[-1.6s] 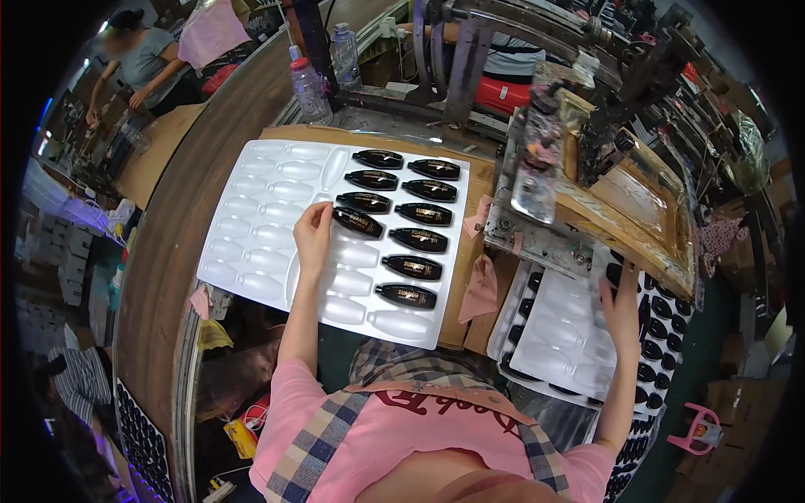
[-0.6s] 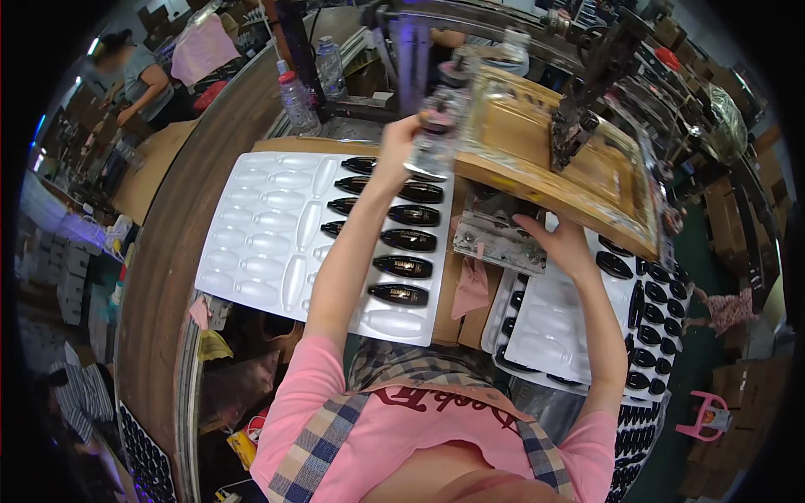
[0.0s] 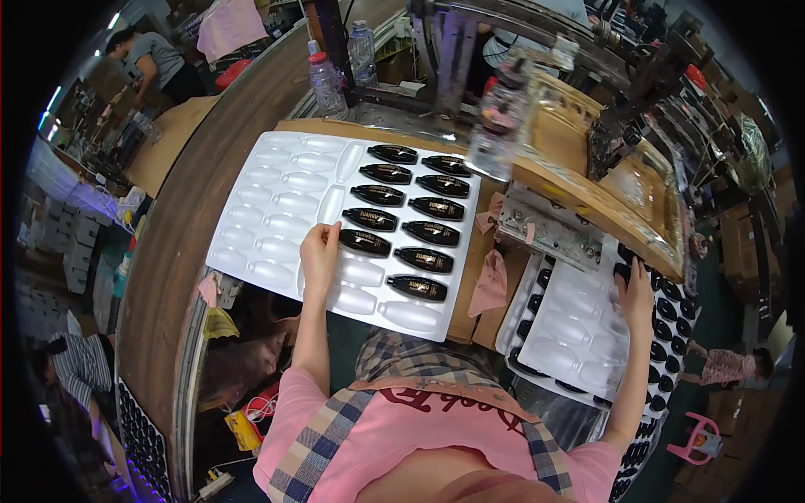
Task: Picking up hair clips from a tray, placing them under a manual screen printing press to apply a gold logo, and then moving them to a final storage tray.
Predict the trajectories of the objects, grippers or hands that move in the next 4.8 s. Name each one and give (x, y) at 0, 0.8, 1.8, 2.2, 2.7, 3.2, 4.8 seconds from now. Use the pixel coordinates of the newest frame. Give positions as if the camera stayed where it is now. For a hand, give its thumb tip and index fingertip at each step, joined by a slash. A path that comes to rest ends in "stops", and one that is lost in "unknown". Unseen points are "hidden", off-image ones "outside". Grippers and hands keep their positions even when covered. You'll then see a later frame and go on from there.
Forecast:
black oval hair clip: (623, 272) hidden hidden hidden (420, 270) (409, 314) (409, 316)
black oval hair clip: hidden hidden hidden (608, 244) (550, 217) hidden hidden
left hand: (336, 228)/(333, 232) (508, 134)/(510, 129) (336, 235)/(323, 234) (506, 149)/(508, 128) (377, 250)/(380, 246) (381, 299)/(376, 306) (412, 129)/(412, 117)
right hand: (621, 277)/(635, 261) (570, 234)/(584, 211) (636, 270)/(649, 254) (595, 255)/(611, 232) (568, 244)/(583, 219) (627, 265)/(636, 245) (543, 228)/(556, 202)

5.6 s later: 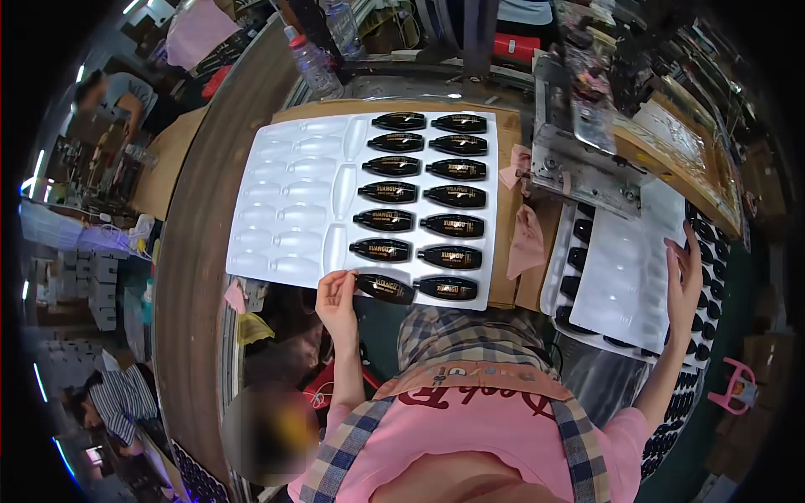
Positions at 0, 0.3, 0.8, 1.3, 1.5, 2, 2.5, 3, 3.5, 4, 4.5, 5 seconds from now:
black oval hair clip: hidden hidden (556, 167) (556, 167) (556, 167) (556, 167) (441, 138) (341, 128) (351, 132) stops
black oval hair clip: hidden hidden hidden (723, 236) (717, 227) (724, 216) hidden hidden hidden hidden (568, 167) (449, 162)
black oval hair clip: hidden hidden hidden hidden hidden hidden hidden hidden (709, 329) (701, 348) (706, 357) (626, 187)
left hand: (348, 278)/(342, 271) (344, 272)/(342, 267) (332, 249)/(327, 238) (452, 188)/(461, 176) (461, 183)/(471, 172) (518, 116)/(517, 108) (498, 73)/(500, 71) (317, 137)/(318, 142) (337, 148)/(339, 157) (395, 126)/(388, 120) (524, 99)/(525, 93) (427, 72)/(434, 64)
right hand: (673, 250)/(684, 225) (691, 262)/(702, 242) (701, 303)/(707, 298) (724, 238)/(734, 241) (716, 223)/(728, 223) (718, 208)/(724, 204) (607, 188)/(611, 159) (616, 199)/(626, 168) (706, 323)/(717, 326) (700, 339)/(706, 342) (710, 354)/(714, 350) (627, 202)/(634, 181)

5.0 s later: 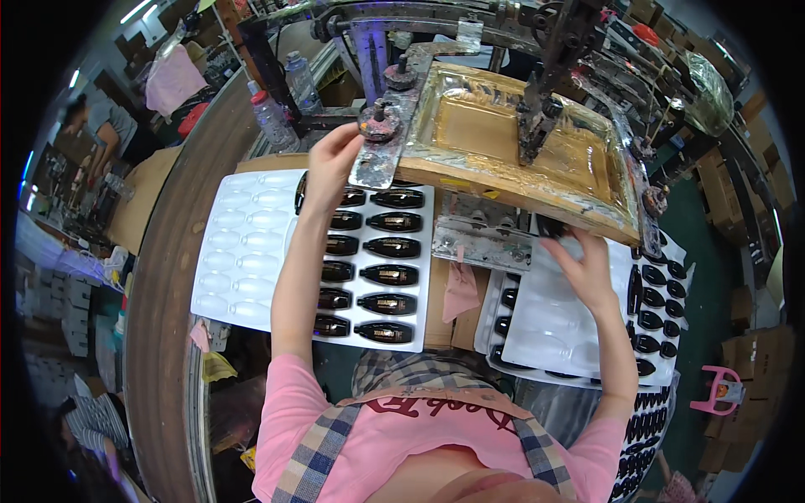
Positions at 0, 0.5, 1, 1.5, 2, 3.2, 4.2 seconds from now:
black oval hair clip: (380, 219) (281, 228) (291, 240) (292, 231) (291, 244) stops
black oval hair clip: (552, 228) hidden hidden hidden (495, 210) (284, 300) (283, 301)
black oval hair clip: hidden hidden (666, 343) (669, 344) (646, 271) hidden (498, 208)
black oval hair clip: hidden hidden hidden hidden hidden (670, 323) (688, 335)
left hand: (357, 137)/(364, 129) (266, 243)/(264, 234) (286, 272)/(283, 264) (298, 246)/(295, 241) (459, 158)/(461, 147) (280, 331)/(273, 326) (454, 179)/(459, 163)
right hand: (549, 243)/(558, 221) (552, 244)/(561, 219) (661, 331)/(676, 330) (667, 341)/(675, 336) (644, 285)/(652, 265) (666, 314)/(676, 316) (688, 326)/(692, 319)

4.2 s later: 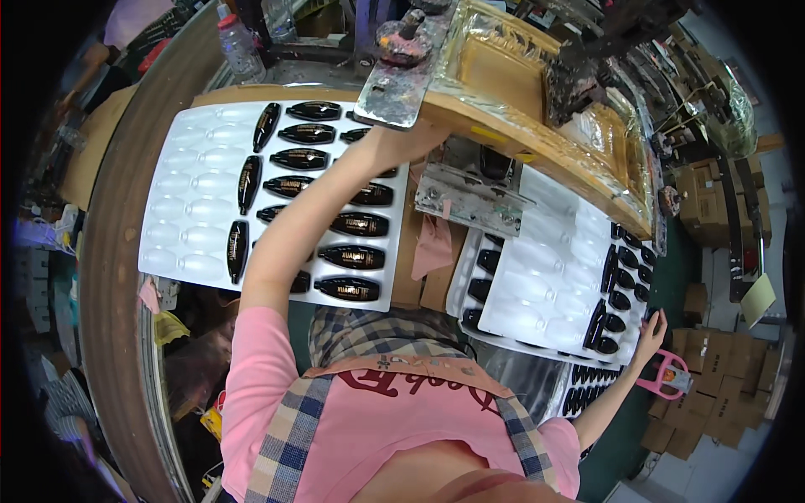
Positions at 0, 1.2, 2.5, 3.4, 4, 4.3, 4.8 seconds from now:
black oval hair clip: (496, 163) (238, 111) (230, 110) stops
black oval hair clip: (654, 323) hidden hidden (230, 133) (221, 132) stops
black oval hair clip: hidden hidden hidden hidden hidden (487, 168) (323, 93)
black oval hair clip: hidden hidden hidden hidden (649, 278) (638, 238) (496, 165)
left hand: (450, 124)/(459, 107) (212, 109)/(215, 104) (485, 91)/(495, 75) (206, 127)/(205, 125) (400, 97)/(404, 86) (452, 99)/(456, 89) (292, 65)/(300, 51)
right hand: (655, 315)/(660, 309) (617, 248)/(627, 234) (559, 205)/(567, 187) (644, 260)/(652, 260) (648, 272)/(657, 269) (629, 241)/(639, 228) (496, 187)/(505, 170)

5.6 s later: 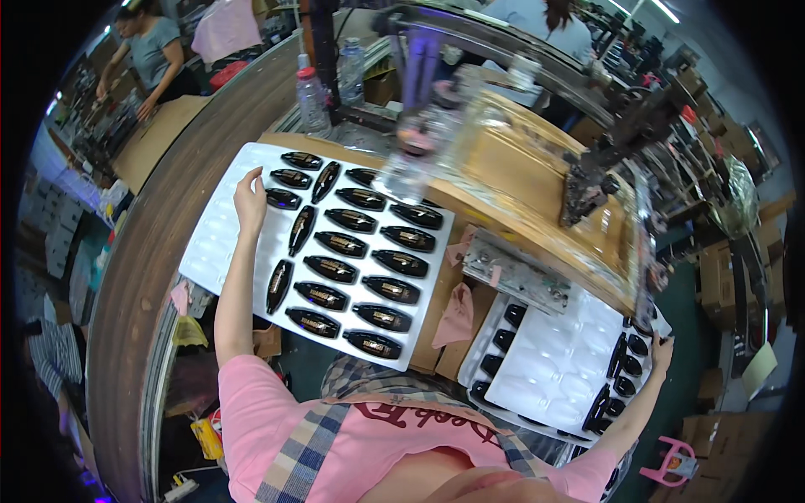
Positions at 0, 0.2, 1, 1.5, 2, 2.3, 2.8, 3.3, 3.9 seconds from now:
black oval hair clip: hidden hidden (387, 176) (267, 214) stops
black oval hair clip: hidden hidden (525, 253) (524, 253) (522, 253) (521, 253) (521, 253) (340, 194) (262, 235)
black oval hair clip: hidden hidden hidden hidden (602, 419) (610, 419) (614, 360) (524, 254) (546, 262)
left hand: (262, 178)/(263, 169) (362, 170)/(362, 157) (368, 143)/(377, 139) (252, 192)/(252, 204) (260, 197)/(246, 212) (331, 178)/(324, 178) (515, 187)/(519, 178) (311, 164)/(314, 153) (238, 223)/(241, 219)
right hand: (657, 332)/(666, 338) (665, 342)/(672, 340) (519, 272)/(532, 255) (615, 378)/(637, 362) (596, 417)/(613, 416) (605, 416)/(608, 419) (608, 377)/(620, 357) (520, 270)/(534, 259) (540, 261)/(548, 253)

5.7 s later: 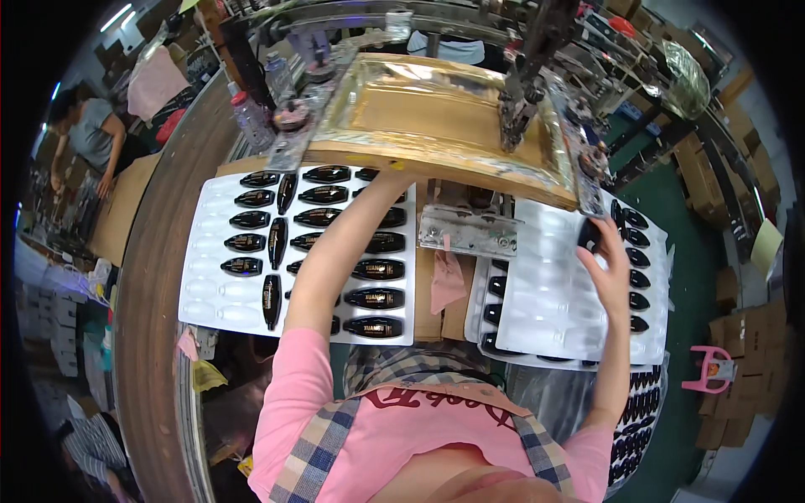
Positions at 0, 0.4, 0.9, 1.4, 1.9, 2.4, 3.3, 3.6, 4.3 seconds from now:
black oval hair clip: hidden (342, 171) (236, 292) stops
black oval hair clip: (589, 235) (480, 192) hidden hidden hidden (228, 312) stops
black oval hair clip: hidden hidden (629, 301) (641, 299) (488, 192) (483, 192) (474, 194) (474, 194) (244, 176)
black oval hair clip: hidden hidden hidden hidden hidden hidden (646, 296) (599, 241) (487, 201)
left hand: (454, 138)/(454, 127) (311, 149)/(311, 136) (212, 288)/(209, 284) (311, 191)/(310, 178) (400, 122)/(405, 118) (206, 298)/(210, 299) (325, 203)/(325, 193) (446, 143)/(448, 131) (222, 165)/(221, 162)
right hand: (582, 253)/(593, 224) (476, 211)/(487, 182) (623, 303)/(647, 293) (639, 298)/(647, 286) (493, 203)/(502, 182) (617, 256)/(632, 236) (647, 291)/(653, 282) (594, 254)/(608, 228) (508, 223)/(519, 200)

